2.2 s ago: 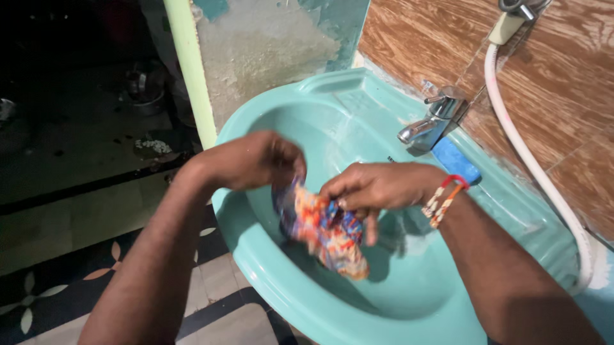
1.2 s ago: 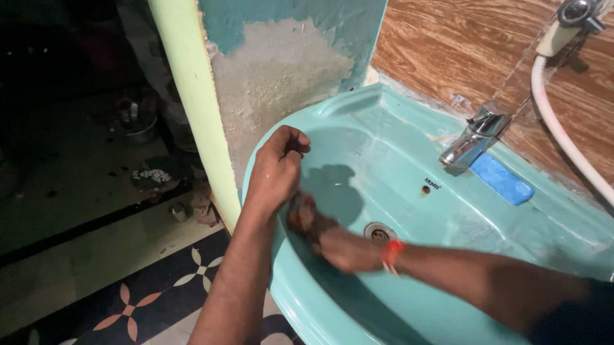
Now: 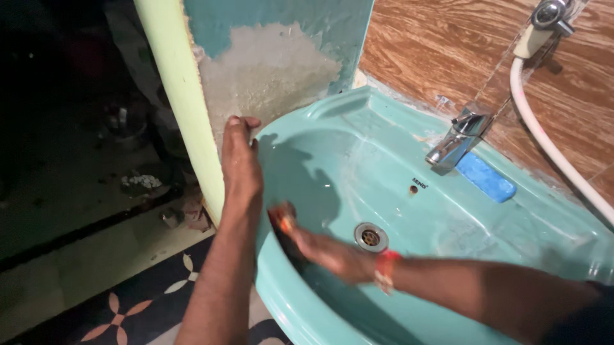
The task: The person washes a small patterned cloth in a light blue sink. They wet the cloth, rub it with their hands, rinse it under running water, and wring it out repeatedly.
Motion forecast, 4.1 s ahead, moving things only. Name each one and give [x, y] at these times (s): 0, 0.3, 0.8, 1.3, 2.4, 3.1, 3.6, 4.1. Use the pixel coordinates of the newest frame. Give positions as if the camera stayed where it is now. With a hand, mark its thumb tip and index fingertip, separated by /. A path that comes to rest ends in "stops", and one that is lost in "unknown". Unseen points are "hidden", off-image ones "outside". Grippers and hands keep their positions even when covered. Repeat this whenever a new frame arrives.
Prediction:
small multicolored patterned cloth: [285, 227] [287, 151] [325, 148] [298, 239] [304, 162] [308, 260] [450, 335] [363, 273]
left hand: [233, 120]/[255, 124] [228, 118]/[252, 124] [287, 133]/[285, 131] [287, 144]/[284, 143] [291, 142]/[287, 142] [319, 165]/[314, 161] [315, 174]/[311, 169] [322, 184]/[315, 181]
right hand: [304, 241]/[285, 218] [280, 180]/[274, 156] [313, 190]/[310, 155] [312, 262]/[298, 255] [295, 165]/[299, 156] [319, 262]/[317, 257] outside/[450, 342] [370, 285]/[363, 278]

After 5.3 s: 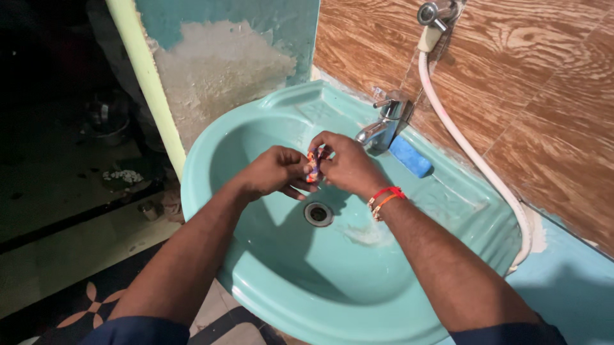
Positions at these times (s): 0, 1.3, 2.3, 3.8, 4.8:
left hand: [311, 165]/[317, 172] [275, 188]/[273, 188] [269, 194]/[275, 192] [260, 202]/[270, 200] [260, 197]/[270, 198]
right hand: [320, 163]/[312, 152] [312, 171]/[305, 171] [315, 167]/[314, 171] [306, 176]/[298, 162] [306, 173]/[298, 169]

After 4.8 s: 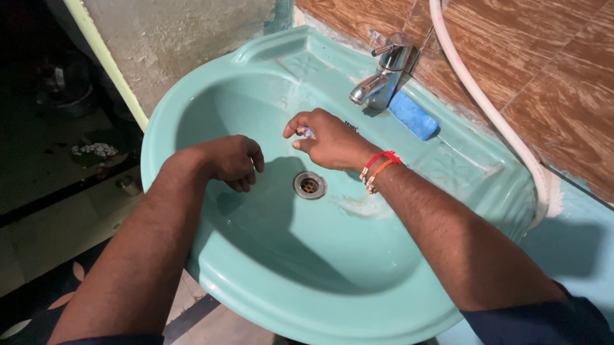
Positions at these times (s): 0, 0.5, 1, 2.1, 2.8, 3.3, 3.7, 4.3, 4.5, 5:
left hand: [245, 172]/[258, 172] [246, 173]/[259, 172] [246, 174]/[260, 172] [257, 175]/[261, 175] [384, 300]/[397, 290] outside [366, 334]/[371, 315] [376, 340]/[383, 314] outside/[386, 320] outside/[413, 340]
right hand: [298, 142]/[287, 138] [296, 129]/[298, 122] [291, 141]/[307, 146] [295, 111]/[312, 124] [299, 143]/[307, 138] [305, 147]/[313, 143] [307, 143]/[315, 139] [299, 147]/[308, 143] [300, 150]/[308, 144] [305, 152]/[312, 145]

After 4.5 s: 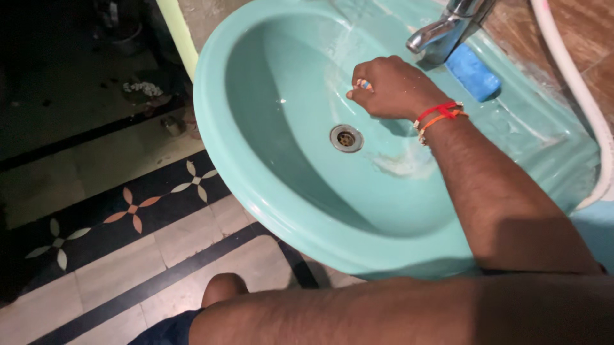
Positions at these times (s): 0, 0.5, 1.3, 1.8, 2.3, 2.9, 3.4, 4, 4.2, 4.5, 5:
small multicolored patterned cloth: [364, 85] [365, 85] [357, 93] [354, 84] [351, 67] [350, 72] [330, 81] [333, 45] [293, 145] [256, 198] [235, 186]
left hand: [412, 290]/[423, 267] [431, 315]/[449, 287] [347, 115]/[346, 101] [347, 94]/[351, 85] [342, 108]/[324, 121] [348, 54]/[348, 56] [331, 22]/[333, 17] outside [200, 96]/[214, 93] [190, 147]/[200, 138] [230, 152]/[245, 134]
right hand: [351, 98]/[359, 93] [355, 101]/[363, 95] [357, 111]/[362, 82] [360, 103]/[363, 82] [375, 50]/[373, 39] [363, 72]/[369, 59] [360, 83]/[365, 79] [360, 69]/[362, 77] [359, 143]/[340, 145] [334, 130]/[321, 140] [270, 215]/[259, 184]

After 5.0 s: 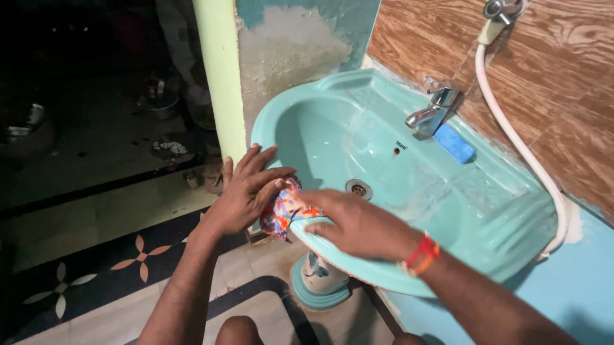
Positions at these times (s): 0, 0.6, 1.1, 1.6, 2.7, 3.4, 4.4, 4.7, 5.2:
small multicolored patterned cloth: [286, 206] [281, 215] [327, 216] [383, 272] [483, 273] [497, 273] [535, 228] [527, 227] [529, 230]
left hand: [282, 184]/[291, 174] [242, 168]/[240, 164] [251, 167]/[250, 162] [273, 159]/[274, 153] [338, 190]/[335, 173] [338, 206]/[336, 186] [440, 227]/[451, 226] [433, 235]/[436, 236] [425, 220]/[426, 222]
right hand: [312, 225]/[303, 206] [293, 191]/[315, 196] [267, 188]/[284, 175] [364, 283]/[377, 249] [481, 287]/[474, 254] [496, 293]/[505, 253] [517, 229]/[560, 214] [506, 244]/[521, 212] [475, 246]/[487, 222]

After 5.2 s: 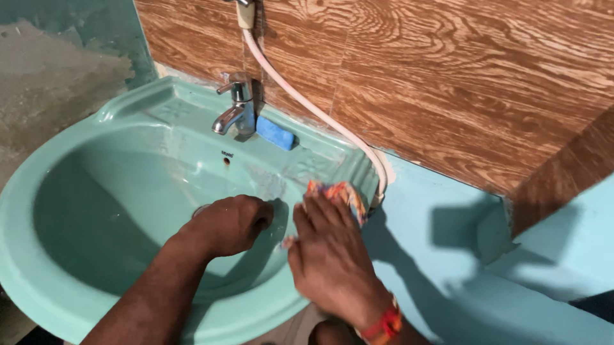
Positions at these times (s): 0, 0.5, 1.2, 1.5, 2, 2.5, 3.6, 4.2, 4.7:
small multicolored patterned cloth: [333, 201] [291, 193] [262, 159] [230, 138] [203, 113] [198, 126] [186, 116] [199, 111] [198, 92]
left hand: [256, 226]/[261, 225] [249, 220]/[254, 217] [283, 173]/[259, 154] [255, 142]/[235, 124] [209, 118]/[195, 97] [201, 130]/[197, 120] [186, 119]/[181, 108] [209, 130]/[212, 109] [212, 118]/[218, 94]
right hand: [293, 240]/[301, 208] [272, 222]/[256, 177] [312, 139]/[295, 132] [310, 140]/[293, 135] [301, 144]/[287, 141] [284, 173]/[277, 168] [287, 172]/[284, 168] [273, 183]/[273, 174] [272, 184]/[273, 174]

